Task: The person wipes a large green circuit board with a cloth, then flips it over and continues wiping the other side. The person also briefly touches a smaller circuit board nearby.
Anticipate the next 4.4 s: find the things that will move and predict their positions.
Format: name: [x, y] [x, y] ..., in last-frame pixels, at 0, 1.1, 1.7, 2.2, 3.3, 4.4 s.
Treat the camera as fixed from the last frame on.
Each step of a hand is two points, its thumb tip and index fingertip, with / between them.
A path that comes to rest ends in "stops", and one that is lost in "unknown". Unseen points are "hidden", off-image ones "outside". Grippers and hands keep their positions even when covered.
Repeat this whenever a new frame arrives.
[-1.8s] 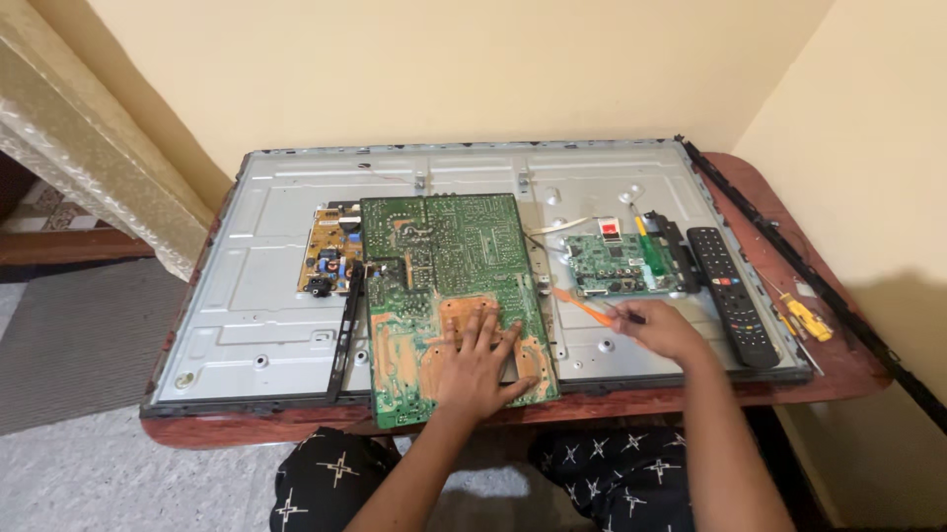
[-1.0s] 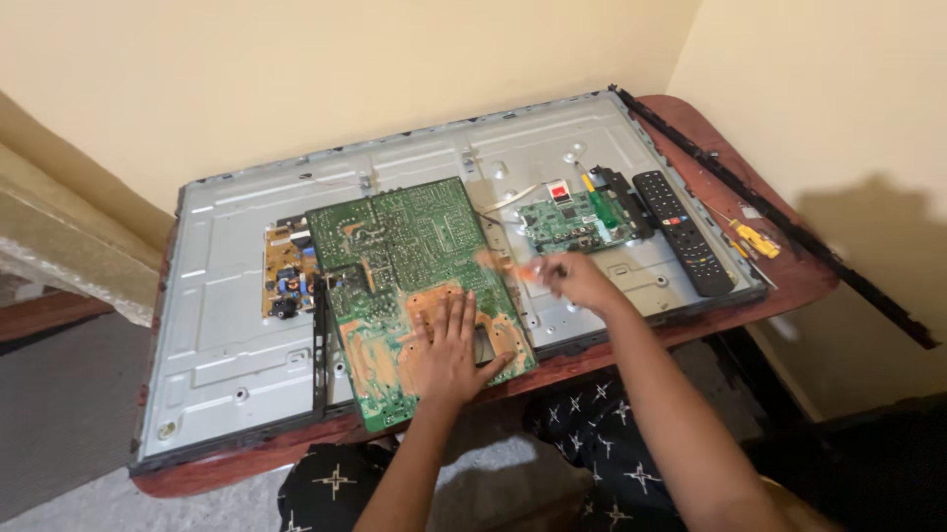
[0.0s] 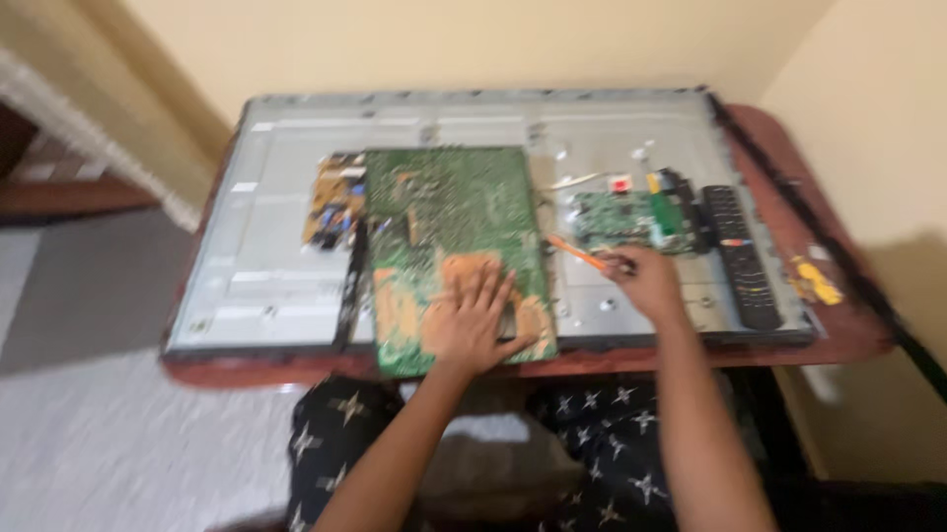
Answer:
orange toothbrush: [595, 262] [627, 289] stops
small metal scraper blade: [618, 263] [547, 281] [540, 280] [549, 274] [531, 257] [532, 254]
right hand: [601, 270]/[601, 253] [555, 287]/[546, 274] [561, 280]/[547, 272] [564, 278]/[551, 269] [540, 258]/[533, 255] [544, 257]/[538, 255]

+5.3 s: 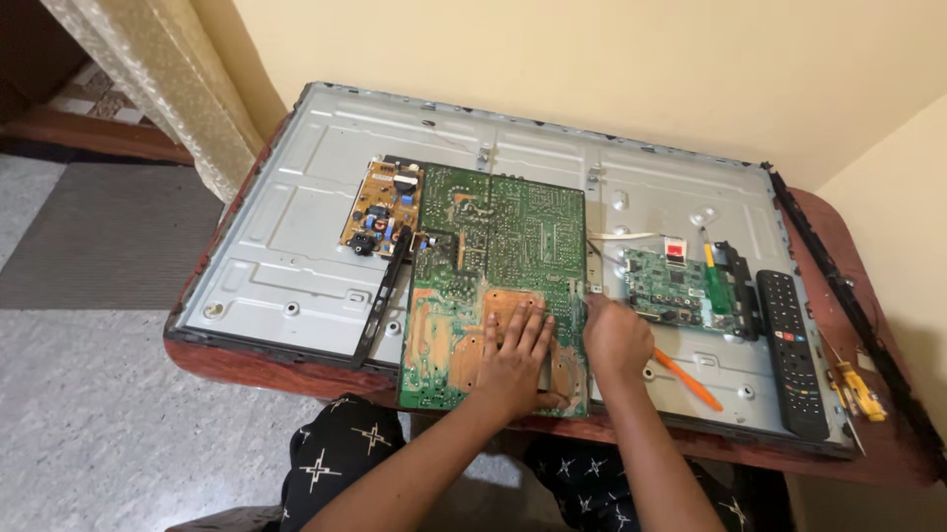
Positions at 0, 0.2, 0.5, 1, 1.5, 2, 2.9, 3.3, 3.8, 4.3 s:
right hand: [596, 306]/[590, 304] [593, 314]/[584, 308] [599, 313]/[586, 311] [595, 313]/[585, 310] [593, 337]/[592, 329] [583, 337]/[581, 333] [589, 324]/[586, 322] [595, 326]/[587, 324] [583, 347]/[581, 325] [588, 340]/[584, 331]

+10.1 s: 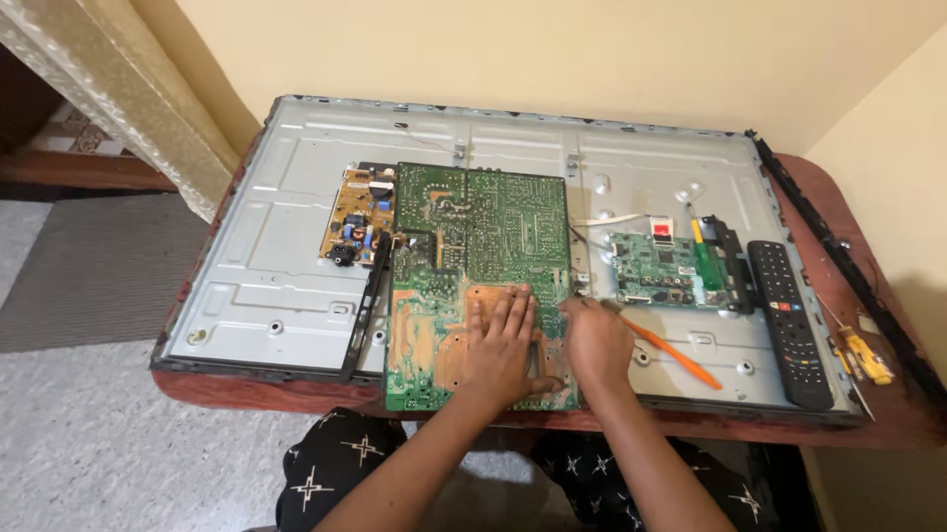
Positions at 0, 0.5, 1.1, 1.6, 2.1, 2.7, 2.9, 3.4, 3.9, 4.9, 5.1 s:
orange toothbrush: [666, 347] [666, 347] [646, 338] [635, 317] [621, 322] [599, 330] [599, 331] [606, 341] [619, 319] [657, 344] [672, 350]
small metal scraper blade: hidden [568, 324] [658, 322] [652, 325] [646, 328] hidden hidden hidden [646, 327] [677, 319] [617, 316]
right hand: [575, 317]/[568, 312] [570, 329]/[567, 319] [654, 342]/[655, 323] [644, 330]/[631, 323] [630, 338]/[617, 329] [623, 342]/[605, 329] [615, 342]/[603, 334] [629, 354]/[615, 345] [625, 339]/[616, 327] [671, 330]/[670, 312] [625, 329]/[619, 308]

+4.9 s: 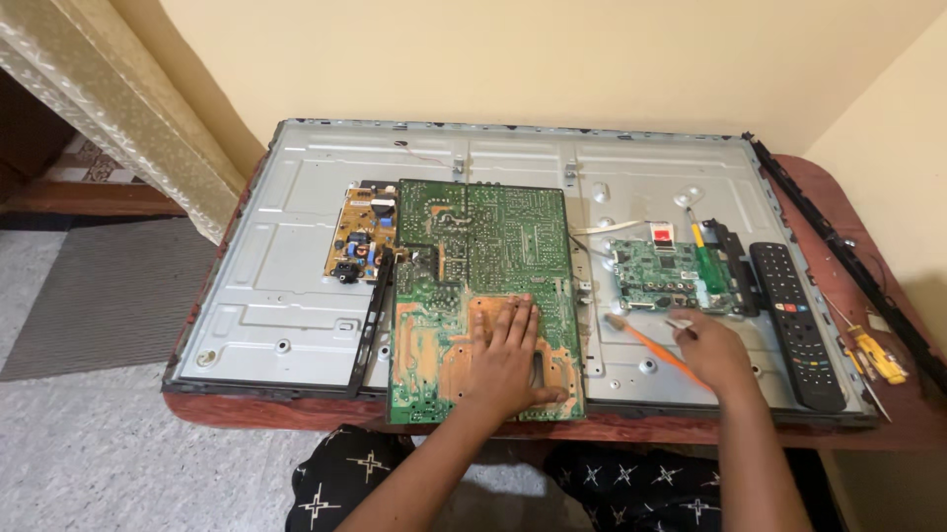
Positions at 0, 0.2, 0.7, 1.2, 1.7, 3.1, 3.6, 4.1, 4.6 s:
small metal scraper blade: [679, 327] [619, 324] [583, 332] [577, 321] [577, 323] [578, 350] stops
right hand: [674, 337]/[672, 320] [626, 338]/[620, 317] [591, 333]/[582, 326] [594, 326]/[581, 322] [598, 329]/[580, 324] [598, 350]/[583, 348] [592, 352]/[585, 347] [582, 342]/[582, 340] [586, 349]/[587, 346]

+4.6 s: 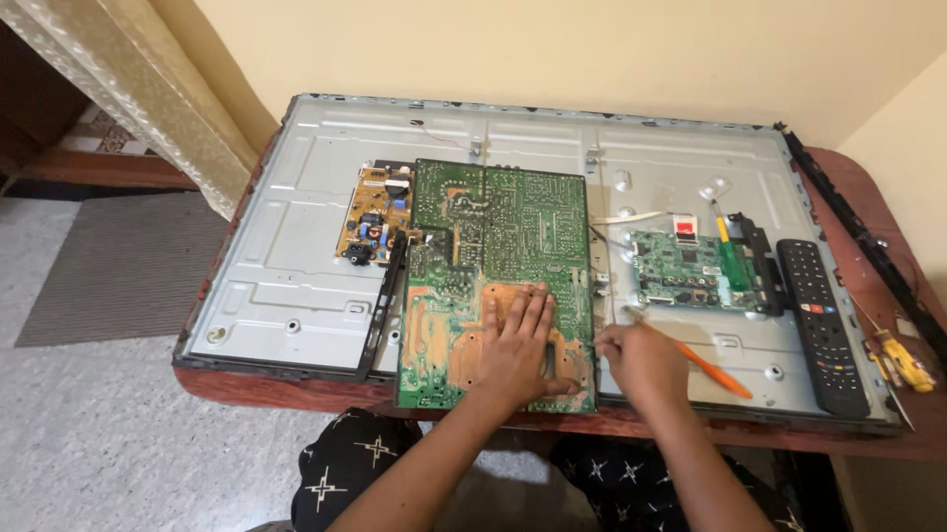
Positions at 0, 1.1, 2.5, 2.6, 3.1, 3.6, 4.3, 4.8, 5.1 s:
small metal scraper blade: [596, 343] [591, 345] [587, 346] hidden hidden hidden [578, 335] hidden hidden
right hand: [601, 345]/[602, 341] [599, 343]/[596, 343] [596, 344]/[593, 345] [596, 338]/[594, 336] [598, 338]/[596, 339] [616, 337]/[606, 332] [587, 338]/[581, 333] stops

